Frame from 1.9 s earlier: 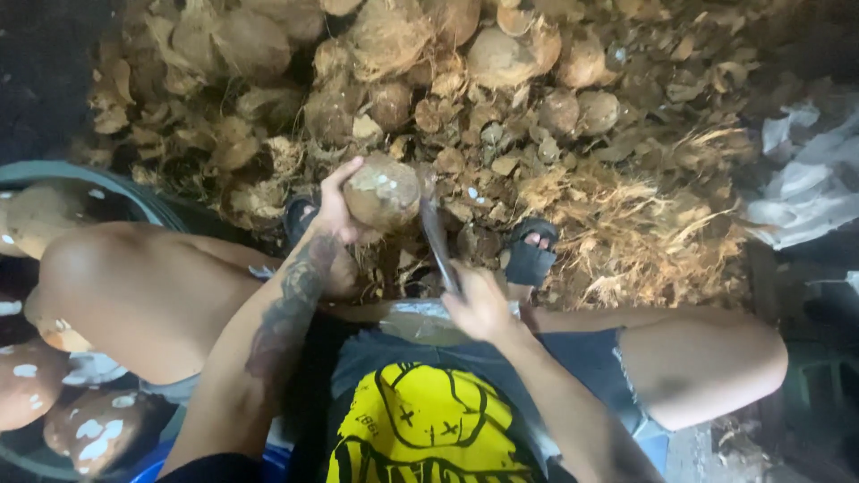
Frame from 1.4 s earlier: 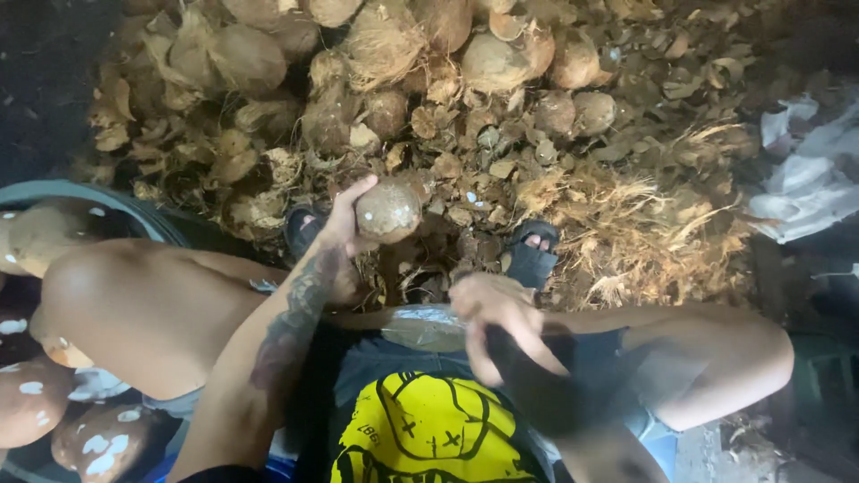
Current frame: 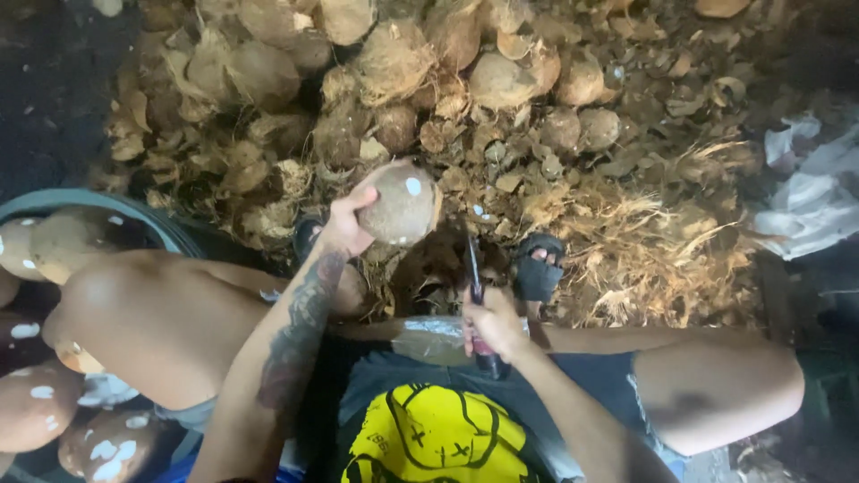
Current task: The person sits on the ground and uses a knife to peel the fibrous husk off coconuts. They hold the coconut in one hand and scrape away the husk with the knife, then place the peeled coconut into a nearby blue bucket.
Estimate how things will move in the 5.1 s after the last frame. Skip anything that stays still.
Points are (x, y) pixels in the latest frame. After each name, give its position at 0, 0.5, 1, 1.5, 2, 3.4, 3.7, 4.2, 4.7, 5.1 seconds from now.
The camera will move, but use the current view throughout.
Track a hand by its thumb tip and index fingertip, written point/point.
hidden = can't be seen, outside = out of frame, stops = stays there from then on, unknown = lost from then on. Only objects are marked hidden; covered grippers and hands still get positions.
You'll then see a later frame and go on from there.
peeled coconut with white spots: (399, 204) (398, 214) (380, 192) (385, 212) (384, 191) (389, 196) (386, 203) (384, 203) (388, 203) (383, 198)
curved knife: (476, 288) (453, 274) (447, 251) (450, 263) (446, 251) (447, 262) (431, 255) (518, 322) (516, 241) (467, 279)
left hand: (388, 190)/(398, 165) (398, 212)/(396, 164) (355, 174)/(379, 149) (380, 187)/(390, 189) (366, 181)/(381, 160) (367, 161)/(387, 171) (374, 170)/(387, 181) (373, 165)/(387, 180) (374, 172)/(388, 177) (361, 165)/(375, 160)
right hand: (465, 315)/(465, 317) (446, 313)/(452, 332) (427, 291)/(431, 282) (460, 303)/(463, 311) (419, 309)/(428, 300) (437, 321)/(437, 330) (434, 301)/(435, 286) (448, 332)/(457, 335) (467, 312)/(471, 316) (450, 293)/(447, 315)

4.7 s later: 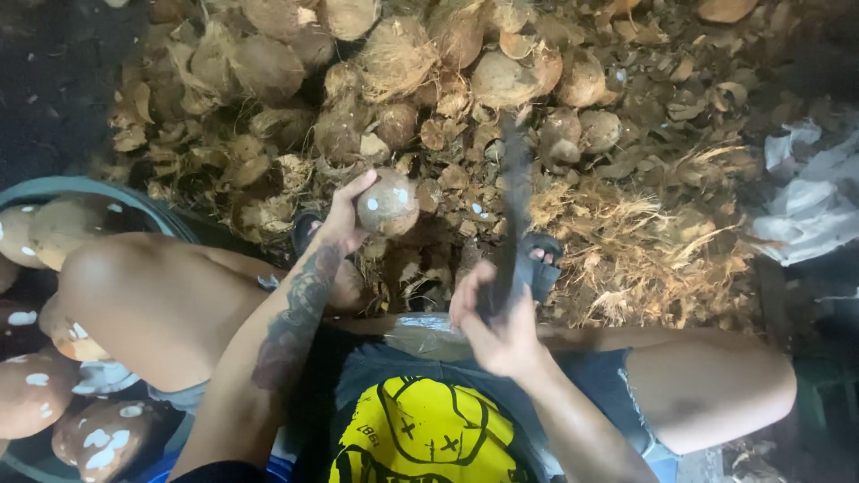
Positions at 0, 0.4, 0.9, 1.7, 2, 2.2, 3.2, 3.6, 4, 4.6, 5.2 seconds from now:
peeled coconut with white spots: (387, 203) (382, 197) (386, 213) (389, 232) (379, 235) (386, 237) (384, 207) (399, 193) (400, 211) (69, 160) outside
curved knife: (511, 241) (463, 280) (458, 283) (501, 257) (428, 283) (479, 288) (425, 255) (459, 220) (460, 219) hidden hidden
left hand: (373, 171)/(387, 177) (360, 164)/(374, 159) (371, 180)/(387, 175) (377, 188)/(393, 199) (376, 197)/(388, 211) (387, 204)/(413, 204) (372, 171)/(394, 176) (383, 170)/(393, 162) (399, 178)/(398, 185) (46, 239)/(25, 119) outside
right hand: (461, 311)/(465, 315) (447, 293)/(443, 315) (445, 307)/(445, 317) (476, 318)/(484, 331) (463, 334)/(458, 317) (476, 330)/(479, 337) (434, 307)/(435, 288) (452, 258)/(467, 236) (453, 246)/(456, 232) (89, 236)/outside (137, 388)/(132, 379)

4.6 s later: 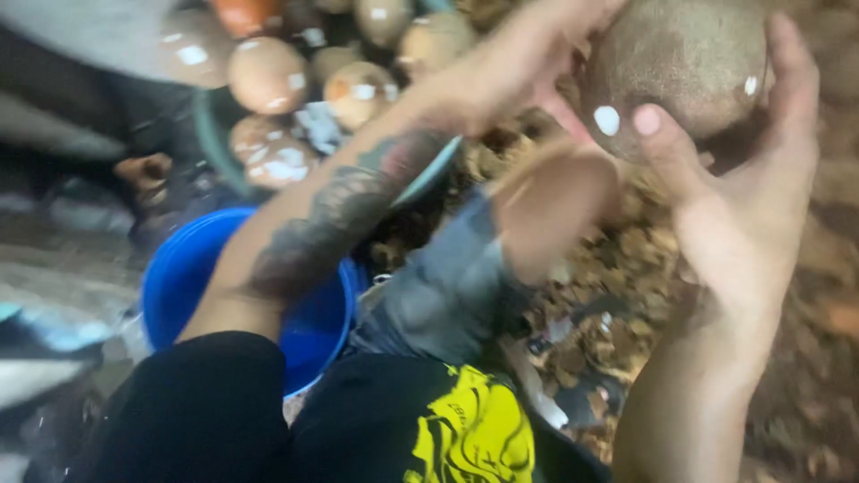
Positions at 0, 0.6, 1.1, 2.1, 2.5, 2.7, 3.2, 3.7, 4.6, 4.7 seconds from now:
peeled coconut with white spots: (678, 67) (204, 85) (217, 99) (216, 118) stops
curved knife: hidden hidden hidden (575, 329) (575, 329) (575, 329) (567, 340) (595, 330) (673, 354) (681, 350)
hairy brown coconut: (569, 132) (569, 132) (569, 132) (569, 132) (569, 132) (585, 131) (572, 133) (597, 175) (735, 323) (708, 304)
left hand: (583, 76)/(657, 15) (239, 101)/(182, 59) (246, 109)/(191, 76) outside (583, 128)/(579, 115) (580, 151)/(553, 125) (551, 156)/(535, 148) (561, 174)/(541, 150) (689, 315)/(723, 261) (686, 282)/(691, 247)
right hand: (639, 112)/(767, 22) (356, 162)/(352, 152) (380, 163)/(374, 167) outside (671, 313)/(650, 315) (567, 327)/(573, 354) (546, 342)/(543, 357) (590, 316)/(590, 320) (703, 332)/(672, 306) (675, 306)/(657, 303)

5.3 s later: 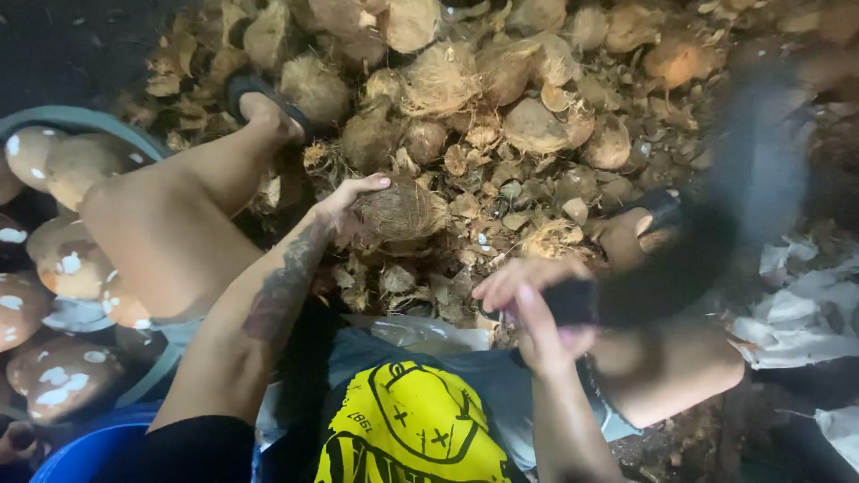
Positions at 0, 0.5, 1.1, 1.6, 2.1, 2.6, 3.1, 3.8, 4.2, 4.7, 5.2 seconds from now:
curved knife: (671, 275) (501, 209) (562, 212) (515, 238) (448, 224) stops
hairy brown coconut: (399, 215) (399, 201) (396, 209) (388, 195) (419, 239) (411, 250) (422, 226) (421, 208) (429, 231) (430, 250) (419, 205)
tuft of husk fibres: hidden hidden hidden hidden (466, 248) (442, 230) (485, 222) (568, 254) hidden hidden hidden
left hand: (385, 180)/(394, 175) (373, 165)/(392, 178) (380, 172)/(392, 173) (373, 171)/(393, 160) (399, 200)/(412, 211) (414, 199)/(429, 221) (425, 179)/(455, 198) (406, 171)/(428, 185) (434, 188)/(449, 203) (438, 234)/(459, 214) (413, 164)/(428, 182)
right hand: (524, 284)/(520, 287) (448, 300)/(453, 306) (469, 310)/(467, 312) (462, 299)/(464, 302) (489, 244)/(486, 244) (479, 203)/(444, 241) (568, 182)/(513, 214) (570, 236)/(568, 244) (487, 166)/(452, 200) (574, 184)/(532, 200) (542, 208)/(546, 220)

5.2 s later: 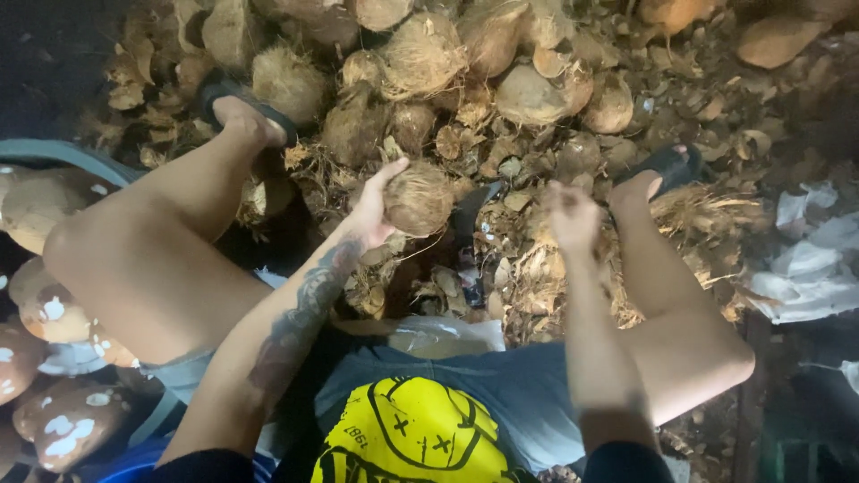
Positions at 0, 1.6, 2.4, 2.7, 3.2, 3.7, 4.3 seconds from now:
curved knife: (467, 241) (467, 241) (462, 245) (405, 259) (398, 313) (443, 310) (462, 330)
hairy brown coconut: (417, 199) (377, 171) (399, 195) (395, 176) (394, 191) stops
left hand: (406, 157)/(425, 172) (341, 147)/(381, 118) (381, 156)/(400, 169) (359, 139)/(401, 149) (372, 150)/(392, 161) (371, 156)/(386, 165) (381, 160)/(397, 165)
right hand: (548, 184)/(554, 197) (591, 234)/(588, 244) (462, 265)/(470, 269) (473, 245)/(482, 237) (432, 313)/(433, 318) (433, 315)/(434, 318) (444, 315)/(444, 317)

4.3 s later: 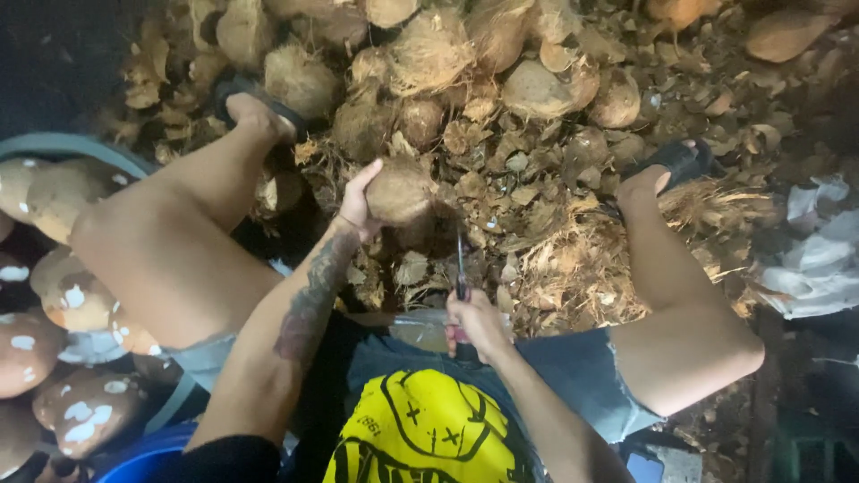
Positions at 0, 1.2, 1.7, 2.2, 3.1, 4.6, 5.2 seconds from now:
curved knife: (460, 275) (457, 286) (483, 276) (455, 259) (651, 313) (476, 258) (475, 268)
hairy brown coconut: (400, 192) (407, 195) (418, 199) (408, 202) (399, 197) (389, 189) (401, 208)
left hand: (386, 155)/(401, 161) (387, 159)/(409, 166) (398, 159)/(425, 174) (392, 162)/(404, 171) (377, 160)/(406, 168) (363, 148)/(404, 157) (385, 168)/(409, 177)
right hand: (447, 307)/(448, 310) (436, 335)/(438, 338) (454, 397)/(459, 392) (444, 317)/(444, 321) (480, 314)/(493, 310) (454, 303)/(453, 313) (449, 307)/(449, 319)

